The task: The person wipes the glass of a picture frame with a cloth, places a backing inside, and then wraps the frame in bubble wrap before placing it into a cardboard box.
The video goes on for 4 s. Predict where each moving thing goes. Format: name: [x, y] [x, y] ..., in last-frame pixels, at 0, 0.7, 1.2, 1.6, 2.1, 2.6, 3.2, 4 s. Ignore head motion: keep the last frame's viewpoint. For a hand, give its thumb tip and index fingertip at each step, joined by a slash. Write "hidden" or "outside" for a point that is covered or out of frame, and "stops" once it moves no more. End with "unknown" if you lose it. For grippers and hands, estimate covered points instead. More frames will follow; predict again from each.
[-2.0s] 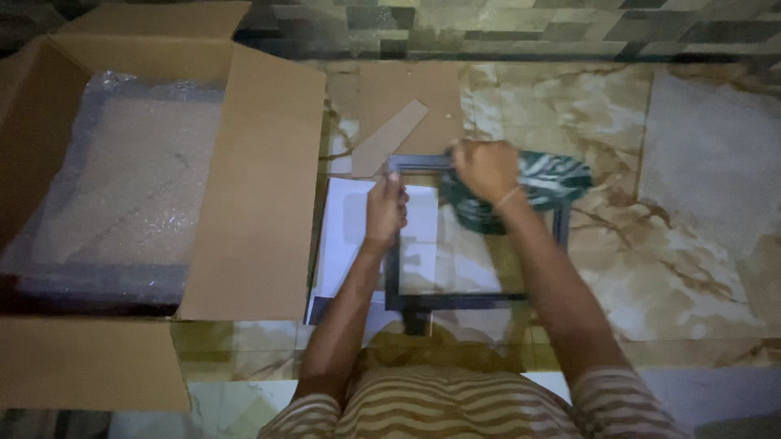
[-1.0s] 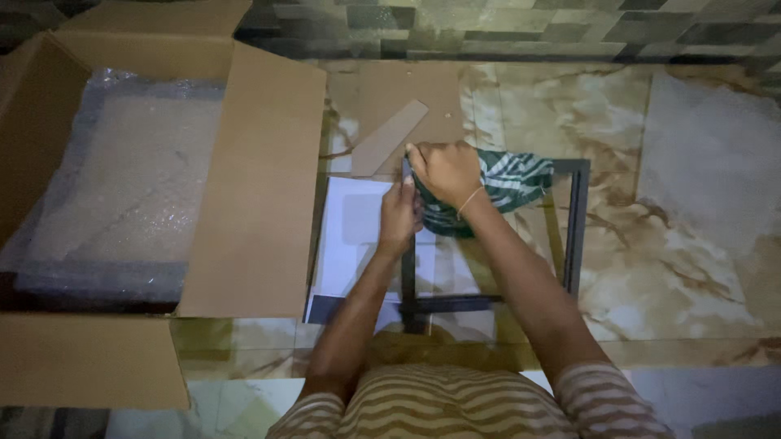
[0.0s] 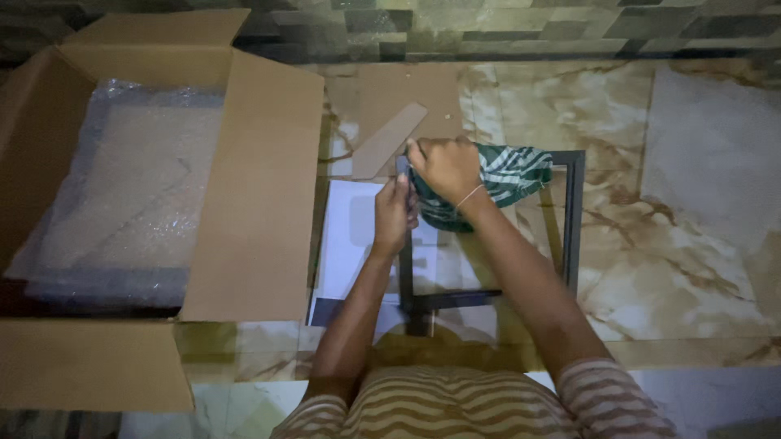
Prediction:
black picture frame: [491, 229] [487, 227] [491, 165] [480, 189] [466, 197] [470, 197] [487, 208] [475, 202]
green and white checked cloth: [481, 184] [531, 191] [613, 165] [538, 220] [503, 254] [424, 181] [440, 193] [433, 214]
white printed paper sheet: [375, 254] [375, 254] [375, 254] [375, 254] [375, 254] [375, 254] [378, 265] [377, 271]
left hand: [403, 176]/[413, 190] [404, 168]/[413, 184] [392, 161]/[392, 160] [404, 182]/[404, 180] [401, 186]/[401, 182] [385, 177]/[394, 166] [391, 180]/[409, 179] [380, 178]/[402, 180]
right hand: [414, 142]/[429, 164] [472, 140]/[489, 160] [514, 159]/[522, 137] [486, 237]/[470, 226] [477, 251]/[455, 242] [402, 147]/[406, 123] [424, 157]/[412, 132] [418, 187]/[397, 163]

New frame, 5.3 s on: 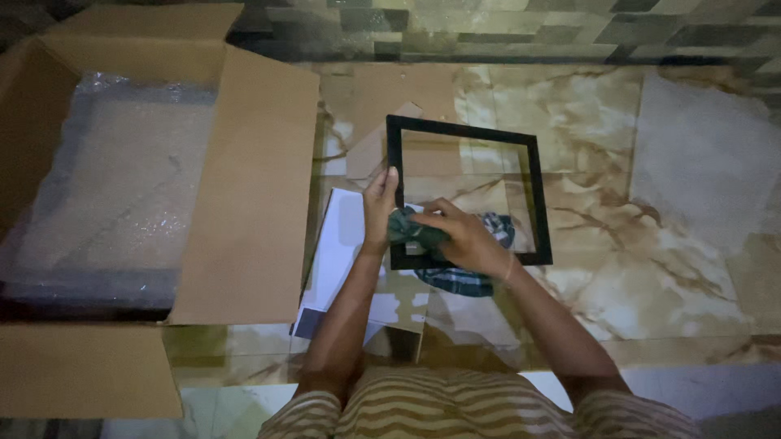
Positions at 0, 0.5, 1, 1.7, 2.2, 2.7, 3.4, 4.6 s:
black picture frame: [467, 195] [451, 186] [447, 181] [445, 182] [445, 185] [434, 205] [432, 207] [454, 222]
green and white checked cloth: [454, 248] [538, 222] [452, 253] [474, 257] [544, 251] [543, 245] [540, 251] [506, 197]
left hand: [393, 168]/[397, 164] [374, 166]/[382, 167] [371, 168]/[376, 167] [366, 172]/[372, 171] [374, 179]/[381, 184] [367, 192]/[363, 191] [362, 193]/[355, 189] [382, 200]/[378, 208]
right hand: [447, 241]/[409, 222] [519, 231]/[483, 210] [397, 244]/[406, 229] [431, 239]/[433, 217] [517, 211]/[532, 197] [503, 208]/[520, 192] [504, 221]/[510, 201] [505, 169]/[513, 161]

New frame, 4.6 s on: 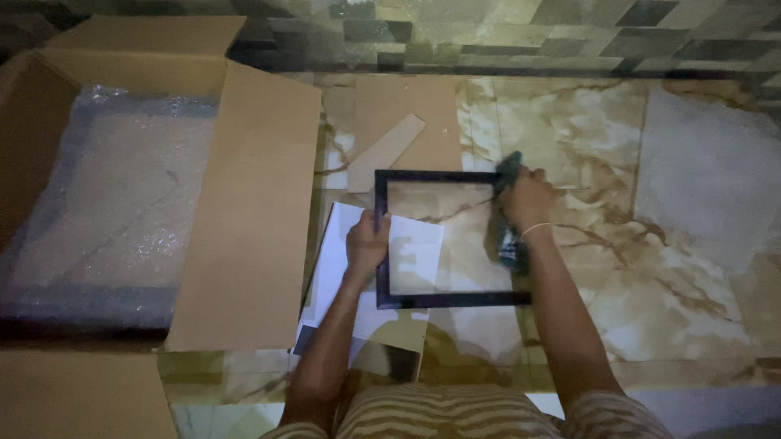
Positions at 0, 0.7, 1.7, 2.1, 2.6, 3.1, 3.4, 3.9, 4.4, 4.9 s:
green and white checked cloth: [510, 213] [471, 217] [493, 216] [450, 225] [496, 219] [424, 228] [488, 224] [447, 228] [510, 226] [430, 232]
right hand: [509, 186]/[517, 177] [447, 186]/[450, 164] [482, 193]/[491, 186] [426, 193]/[427, 189] [490, 194]/[497, 185] [394, 202]/[400, 186] [463, 195]/[472, 186] [422, 204]/[429, 180] [507, 187]/[521, 178] [396, 207]/[400, 184]

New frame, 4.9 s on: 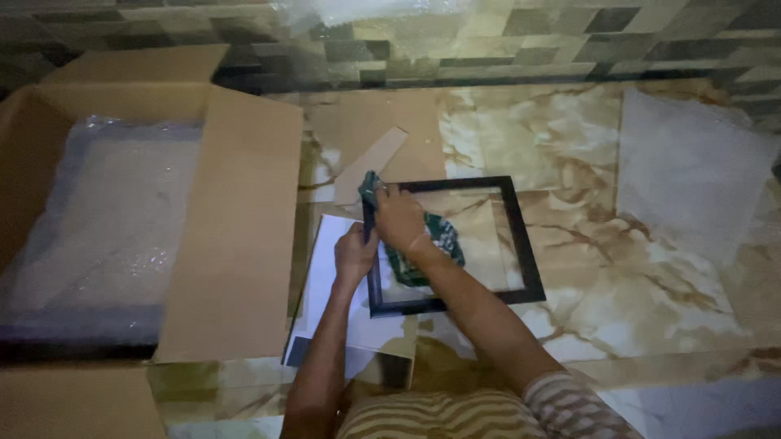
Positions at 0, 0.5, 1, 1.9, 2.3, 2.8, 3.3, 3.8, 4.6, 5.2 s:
green and white checked cloth: [415, 237] [409, 207] [441, 249] [439, 274] [497, 264] [555, 247] [545, 236] [526, 231] [427, 232] [487, 288]
left hand: [375, 229]/[368, 235] [365, 224]/[369, 230] [361, 222]/[366, 229] [370, 224]/[368, 226] [368, 224]/[368, 228] [368, 226]/[368, 231] [367, 226]/[367, 234] [366, 225]/[366, 233] [367, 225]/[365, 231] [361, 230]/[361, 206]
right hand: [380, 213]/[383, 192] [378, 196]/[374, 169] [405, 238]/[400, 215] [388, 316]/[389, 304] [482, 281]/[473, 269] [504, 213]/[517, 199] [504, 206]/[505, 188] [498, 204]/[498, 176] [379, 224]/[371, 218] [438, 308]/[424, 290]

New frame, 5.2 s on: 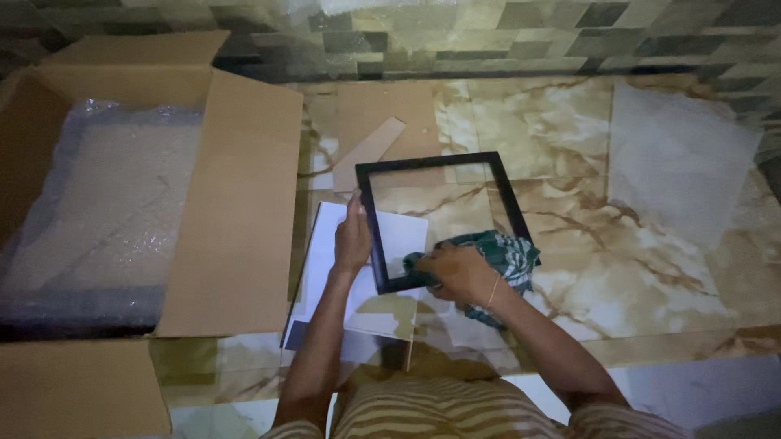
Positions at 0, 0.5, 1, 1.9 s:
black picture frame: [444, 219] [457, 194] [468, 168] [460, 184]
green and white checked cloth: [483, 268] [527, 218] [528, 130] [415, 163]
left hand: [359, 212]/[359, 190] [373, 196]/[384, 176] [393, 185]/[388, 182] [376, 184]/[386, 201]
right hand: [436, 289]/[421, 272] [485, 244]/[448, 211] [482, 155]/[458, 106] [405, 158]/[395, 132]

